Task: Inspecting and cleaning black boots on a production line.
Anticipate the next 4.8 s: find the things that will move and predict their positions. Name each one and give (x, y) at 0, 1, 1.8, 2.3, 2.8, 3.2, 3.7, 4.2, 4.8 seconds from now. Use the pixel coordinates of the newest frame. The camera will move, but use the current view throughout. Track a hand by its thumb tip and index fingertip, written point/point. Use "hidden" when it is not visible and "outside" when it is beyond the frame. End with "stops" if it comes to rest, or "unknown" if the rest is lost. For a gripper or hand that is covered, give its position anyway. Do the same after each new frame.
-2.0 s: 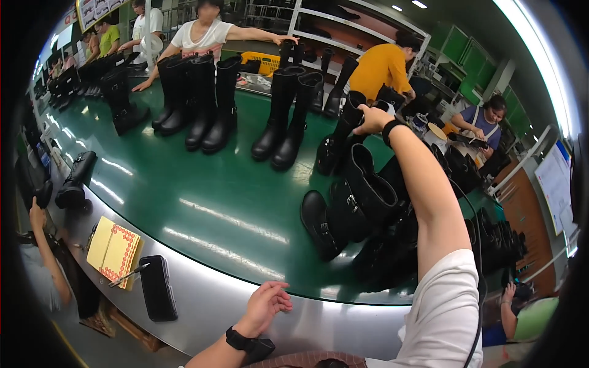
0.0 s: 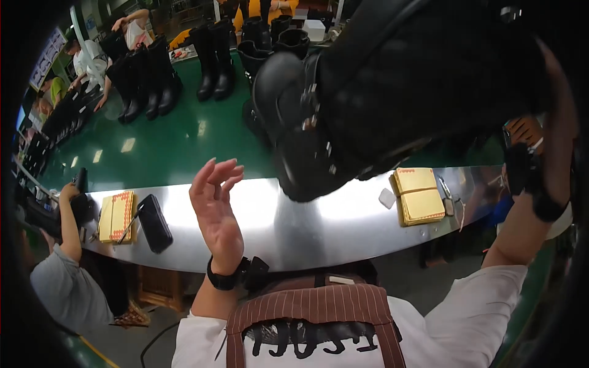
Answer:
black quilted buckle boot: (368, 78) (228, 222) (254, 216) (271, 229) (397, 239) (324, 143) (307, 136) (306, 142) (307, 137)
black quilted buckle boot: (405, 110) (393, 200) (382, 204) (324, 230) (403, 205) (397, 142) (368, 132) (364, 141) (366, 140)
left hand: (245, 225)/(215, 165) (287, 242)/(280, 223) (281, 235)/(295, 223) (305, 236)/(290, 213) (314, 205)/(307, 180) (286, 197)/(316, 191) (277, 198)/(302, 187) (279, 204)/(291, 188) (282, 204)/(290, 190)
right hand: (518, 92)/(517, 62) (352, 235)/(349, 219) (364, 237)/(350, 224) (347, 227)/(356, 187) (364, 194)/(342, 186) (391, 197)/(368, 191) (395, 197)/(374, 189) (389, 202)/(368, 193) (392, 205)/(370, 194)

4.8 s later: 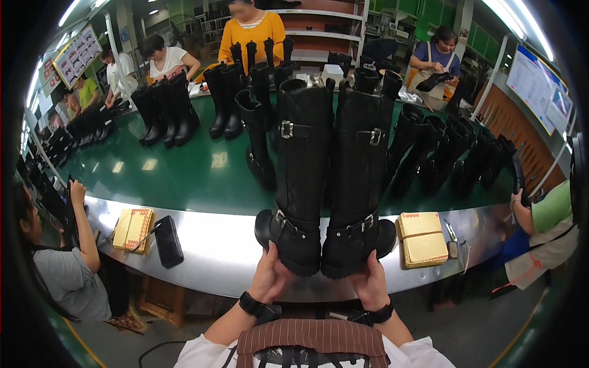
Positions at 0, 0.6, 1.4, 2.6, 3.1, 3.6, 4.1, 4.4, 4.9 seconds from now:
black quilted buckle boot: (300, 184) (268, 240) (250, 263) stops
black quilted buckle boot: (355, 189) (344, 196) (283, 224) (285, 225) (282, 225) (282, 229) (268, 232) stops
small brown cleaning block: (453, 249) (453, 249) (458, 247) (343, 266) (327, 274) (329, 275) (324, 270) (327, 262) (328, 278)
left hand: (271, 242)/(283, 230) (234, 259)/(209, 248) (285, 231)/(288, 227) (293, 236)/(298, 237) (290, 237)/(295, 243) (289, 239)/(295, 248) (278, 243)/(286, 244) stops
right hand: (376, 250)/(357, 239) (379, 249)/(366, 243) (453, 247)/(464, 246) (341, 265)/(348, 261) (332, 275)/(330, 269) (335, 274)/(334, 267) (319, 269)/(329, 273) (324, 261)/(334, 266) (320, 274)/(331, 279)

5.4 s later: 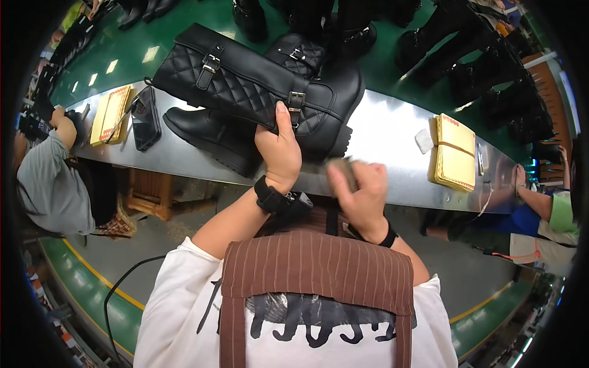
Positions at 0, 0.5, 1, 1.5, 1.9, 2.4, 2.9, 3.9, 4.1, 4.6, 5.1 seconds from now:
small brown cleaning block: (341, 173) (346, 156) (329, 173) (335, 176) (329, 178) (340, 163) (333, 168) (337, 172) (356, 148) (342, 113) (392, 113)
right hand: (333, 163)/(347, 173) (335, 157)/(348, 172) (326, 165)/(339, 180) (324, 169)/(337, 180) (323, 170)/(334, 178) (331, 162)/(341, 172) (326, 162)/(335, 171) (327, 164)/(341, 168) (351, 152)/(364, 154) (348, 115)/(358, 114) (398, 117)/(405, 117)

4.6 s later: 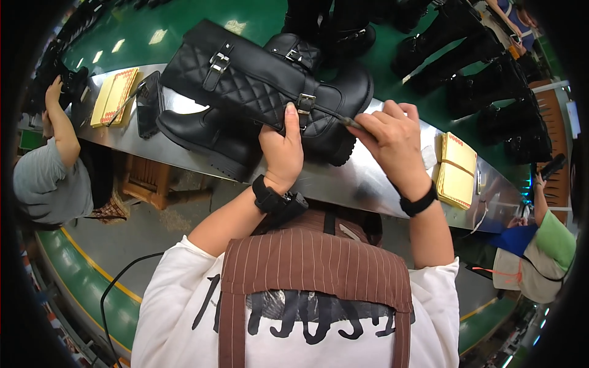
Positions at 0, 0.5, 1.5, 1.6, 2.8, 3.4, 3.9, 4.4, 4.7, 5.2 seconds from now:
black quilted buckle boot: (225, 134) (225, 134) (225, 134) (225, 134) (210, 41) (297, 56) (328, 56) (303, 65) (316, 85) (288, 75)
black quilted buckle boot: (274, 90) (279, 86) (431, 124) (431, 124) (492, 177) (492, 167) stops
small brown cleaning block: (352, 123) (400, 128) hidden hidden hidden hidden hidden hidden hidden hidden
left hand: (290, 107)/(297, 110) (292, 108)/(297, 109) (272, 162)/(237, 92) (268, 164)/(238, 95) (218, 132)/(203, 97) (284, 182)/(185, 103) (347, 32)/(347, 5) (329, 18)/(315, 0) (243, 259)/(264, 231) (172, 219)/(167, 204)
right hand: (358, 126)/(368, 126) (405, 133)/(413, 133) (382, 143)/(388, 130) (386, 143)/(391, 131) (455, 189)/(462, 173) (452, 267)/(471, 249) (372, 34)/(392, 43) (336, 136)/(345, 128) (363, 35)/(380, 20) (381, 20)/(348, 22)

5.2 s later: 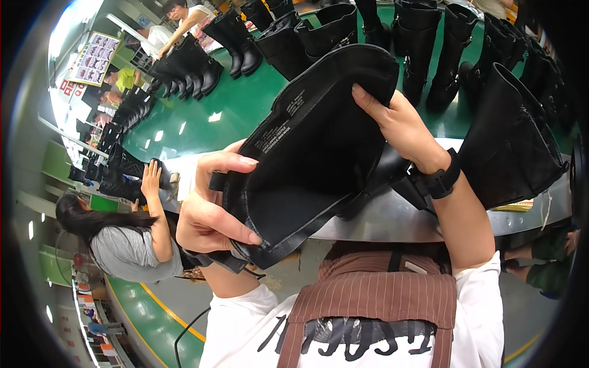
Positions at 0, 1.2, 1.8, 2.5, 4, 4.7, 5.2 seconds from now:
black quilted buckle boot: (308, 156) (314, 131) (343, 126) stops
black quilted buckle boot: (502, 152) (502, 152) (502, 152) (510, 154) (499, 147) (520, 148) (522, 150)
left hand: (253, 251)/(250, 240) (347, 192)/(332, 173) (350, 206)/(343, 202) (470, 185)/(462, 178) (473, 194)/(464, 208) (505, 188)/(499, 208) (511, 184)/(504, 203)
right hand: (355, 87)/(342, 94) (350, 167)/(359, 185) (534, 167)/(559, 137) (530, 163)/(536, 149) (468, 212)/(472, 196) (506, 208)/(526, 171) (534, 165)/(533, 140)

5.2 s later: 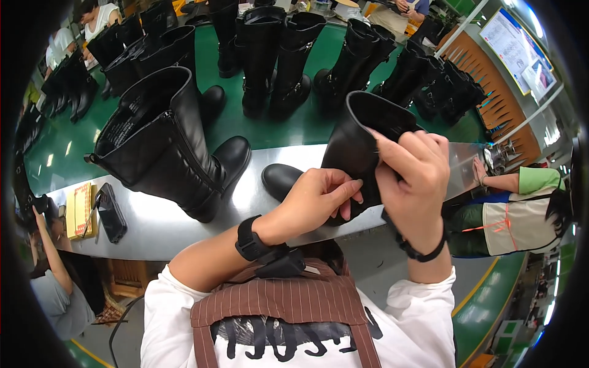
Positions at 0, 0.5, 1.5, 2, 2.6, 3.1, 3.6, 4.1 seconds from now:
black quilted buckle boot: (170, 155) (170, 155) (203, 185) (203, 181) (309, 241) (179, 232) (175, 202) (176, 212)
black quilted buckle boot: (364, 152) (378, 154) (352, 178) (363, 176) (358, 227) (383, 216) (320, 192) (329, 205)
left hand: (358, 185)/(354, 203) (360, 177)/(362, 201) (235, 201)/(248, 187) (242, 208)/(247, 185) (237, 170)/(264, 164) (246, 177)/(265, 188) (236, 169)/(256, 177) (242, 155)/(263, 166)
right hand: (381, 165)/(374, 141) (331, 208)/(335, 189) (338, 212)/(316, 204) (335, 219)/(316, 199) (328, 190)/(323, 164) (300, 194)/(298, 175) (322, 199)/(319, 186) (417, 168)/(424, 173)

